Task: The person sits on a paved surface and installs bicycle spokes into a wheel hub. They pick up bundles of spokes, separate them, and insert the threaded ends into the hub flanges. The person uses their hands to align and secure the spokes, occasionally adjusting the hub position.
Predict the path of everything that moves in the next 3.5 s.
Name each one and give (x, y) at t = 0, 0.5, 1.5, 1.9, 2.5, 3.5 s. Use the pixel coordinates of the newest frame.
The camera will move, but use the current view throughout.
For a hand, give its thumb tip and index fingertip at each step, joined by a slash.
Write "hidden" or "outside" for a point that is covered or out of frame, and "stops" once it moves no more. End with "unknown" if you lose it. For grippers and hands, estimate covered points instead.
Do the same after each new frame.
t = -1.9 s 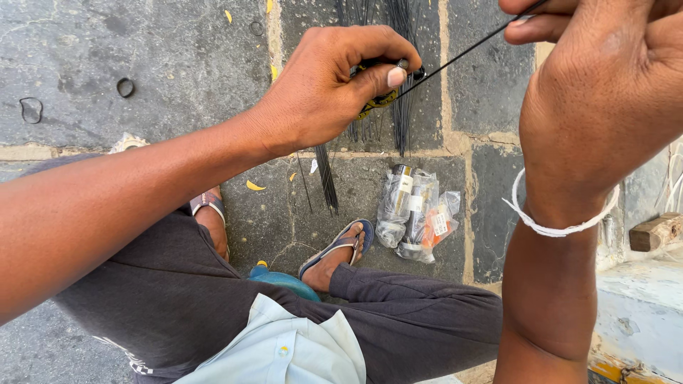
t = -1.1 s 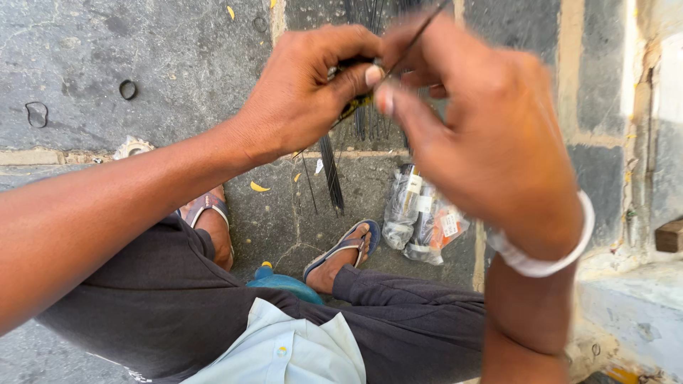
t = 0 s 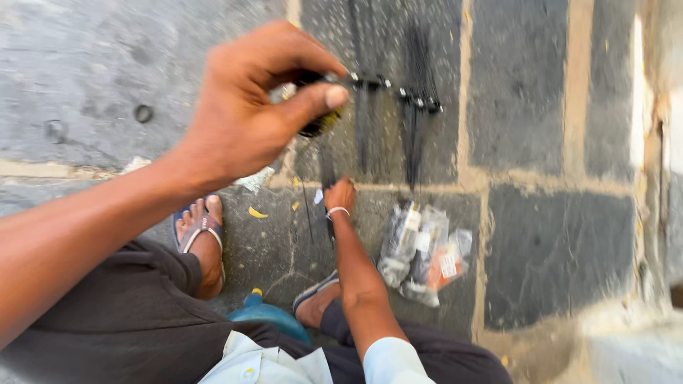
black bicycle wheel hub with yellow label: (317, 105) (293, 117) (300, 136) (300, 137) (307, 142) (308, 141)
small bunch of black spokes: hidden (360, 185) (404, 125) (419, 157) (445, 171) (395, 158)
left hand: (339, 95)/(335, 77) (313, 107)/(319, 88) (323, 127)/(329, 113) (328, 125)/(333, 107) (333, 131)/(337, 116) (326, 128)/(335, 116)
right hand: (332, 187)/(342, 182) (361, 164)/(365, 169) (401, 64)/(399, 82) (437, 143)/(445, 121) (388, 154)/(407, 150) (387, 161)/(393, 144)

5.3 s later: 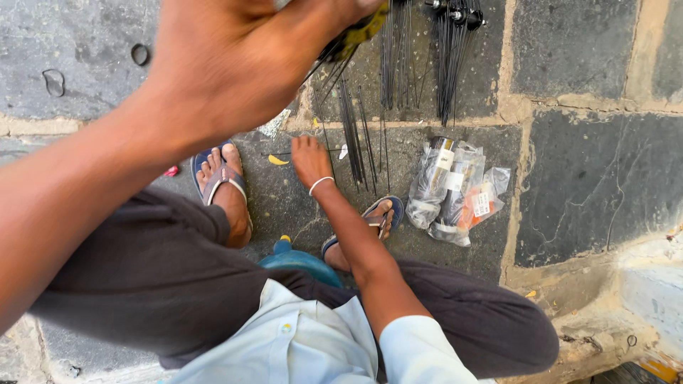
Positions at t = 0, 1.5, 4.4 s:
black bicycle wheel hub with yellow label: (352, 30) outside (362, 44)
left hand: (351, 2)/(351, 7) outside (379, 28)/(378, 15)
right hand: (304, 153)/(299, 141) (359, 112)/(362, 92) (552, 158)/(613, 157)

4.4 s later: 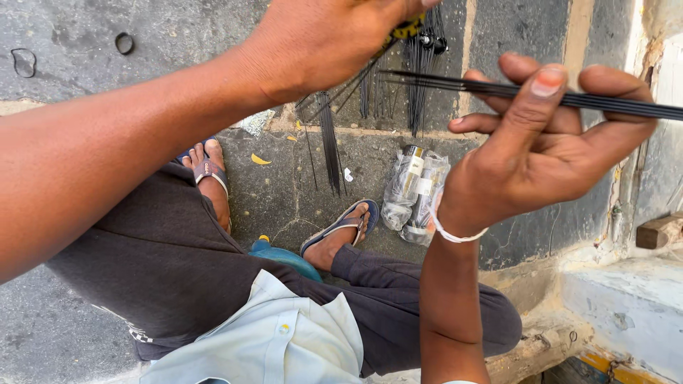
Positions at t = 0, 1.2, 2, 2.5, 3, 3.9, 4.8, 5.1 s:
black bicycle wheel hub with yellow label: (406, 23) (409, 37) (411, 32) (412, 33) (413, 27) (409, 17) outside (403, 1)
small bunch of black spokes: (534, 94) (493, 45) (537, 58) (534, 53) (476, 35) hidden hidden hidden
small bunch of black spokes: hidden hidden hidden hidden hidden hidden (408, 94) (591, 52)
left hand: (424, 8)/(417, 4) (434, 6)/(420, 13) (436, 2)/outside (437, 3)/(447, 8) outside outside outside outside
right hand: (555, 76)/(587, 81) (493, 48)/(486, 38) (543, 53)/(557, 36) (544, 42)/(561, 35) (452, 55)/(454, 58) (436, 64)/(440, 61) (403, 89)/(400, 92) (644, 46)/(618, 34)

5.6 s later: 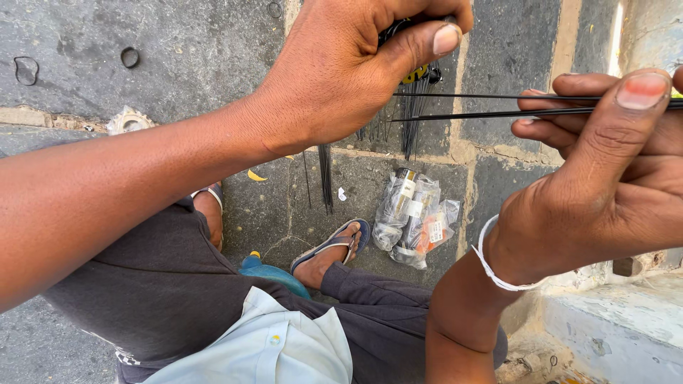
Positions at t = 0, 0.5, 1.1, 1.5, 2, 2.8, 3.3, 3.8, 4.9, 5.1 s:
black bicycle wheel hub with yellow label: (411, 59) (407, 61) (408, 60) (413, 66) (419, 69) (419, 73) (425, 84) (417, 89) (357, 135) (359, 135)
small bunch of black spokes: (566, 105) (570, 92) (574, 93) (561, 82) (555, 83) (576, 98) hidden hidden hidden hidden
left hand: (447, 38)/(459, 33) (443, 37)/(446, 44) (446, 41)/(443, 40) (448, 46)/(457, 42) (451, 56)/(456, 48) (452, 51)/(458, 54) (466, 51)/(468, 55) (471, 53)/(474, 62) (414, 73)/(405, 85) (411, 9)/(375, 64)
right hand: (631, 111)/(571, 89) (617, 88)/(587, 60) (644, 93)/(605, 77) (580, 75)/(597, 69) (539, 63)/(549, 63) (604, 78)/(593, 70) (439, 103)/(480, 62) (408, 103)/(470, 64) (444, 177)/(460, 134) (509, 176)/(572, 116)

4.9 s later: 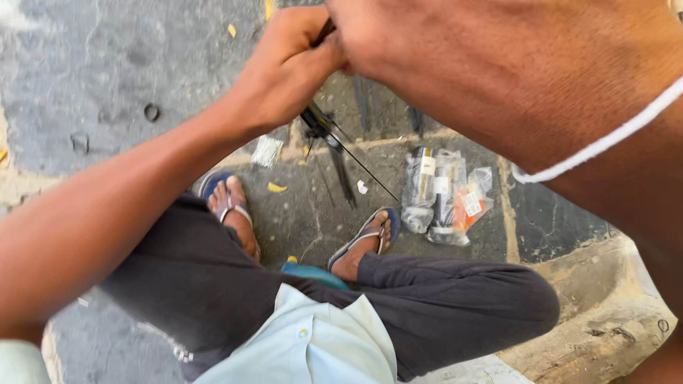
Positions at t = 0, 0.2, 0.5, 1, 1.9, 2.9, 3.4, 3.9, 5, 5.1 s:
black bicycle wheel hub with yellow label: (314, 115) (309, 113) (312, 119) (325, 132) (324, 139) (292, 101) (280, 86) (302, 103) (260, 134) (270, 146)
left hand: (344, 46)/(344, 60) outside/(304, 48) outside/(293, 41) (367, 33)/(343, 75) (347, 29)/(343, 58) unknown
right hand: (366, 120)/(363, 77) (409, 100)/(423, 24) (345, 152)/(341, 123) (454, 28)/(448, 28) (410, 105)/(403, 87) (304, 139)/(318, 134) (299, 172)/(294, 163) (394, 69)/(402, 69) (377, 121)/(377, 125) (388, 121)/(386, 125)

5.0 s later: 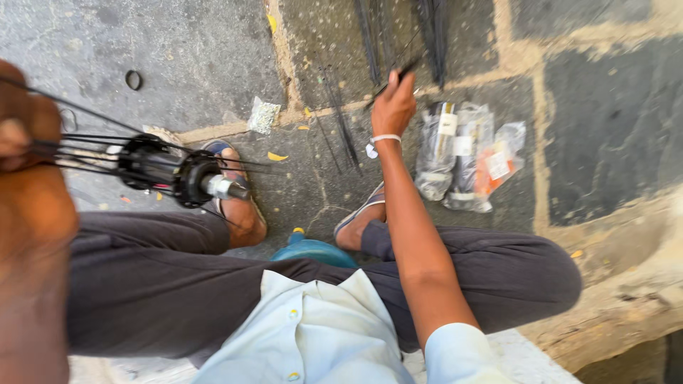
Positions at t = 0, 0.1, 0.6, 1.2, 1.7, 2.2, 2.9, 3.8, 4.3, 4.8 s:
black bicycle wheel hub with yellow label: (171, 171) (192, 181) (263, 159) (274, 167) (273, 180) (249, 192) (258, 186) (279, 178) (276, 193) (277, 167)
thick bundle of black spokes: (395, 81) (401, 88) (494, 131) (421, 226) (357, 225) (476, 262) (392, 237) (436, 233) (363, 243) (492, 114)
left hand: outside/(67, 96) outside/(54, 106) (103, 86)/(186, 103) (116, 84)/(203, 114) (121, 81)/(203, 104) (118, 88)/(210, 124) (90, 76)/(187, 135) (59, 68)/(159, 127) (47, 83)/(150, 131) (56, 76)/(135, 109)
right hand: (386, 78)/(388, 82) (399, 78)/(397, 83) (529, 136)/(509, 118) (404, 227)/(411, 191) (326, 186)/(327, 172) (491, 263)/(467, 223) (388, 248)/(395, 230) (436, 235)/(439, 211) (354, 206)/(339, 186) (485, 90)/(507, 87)

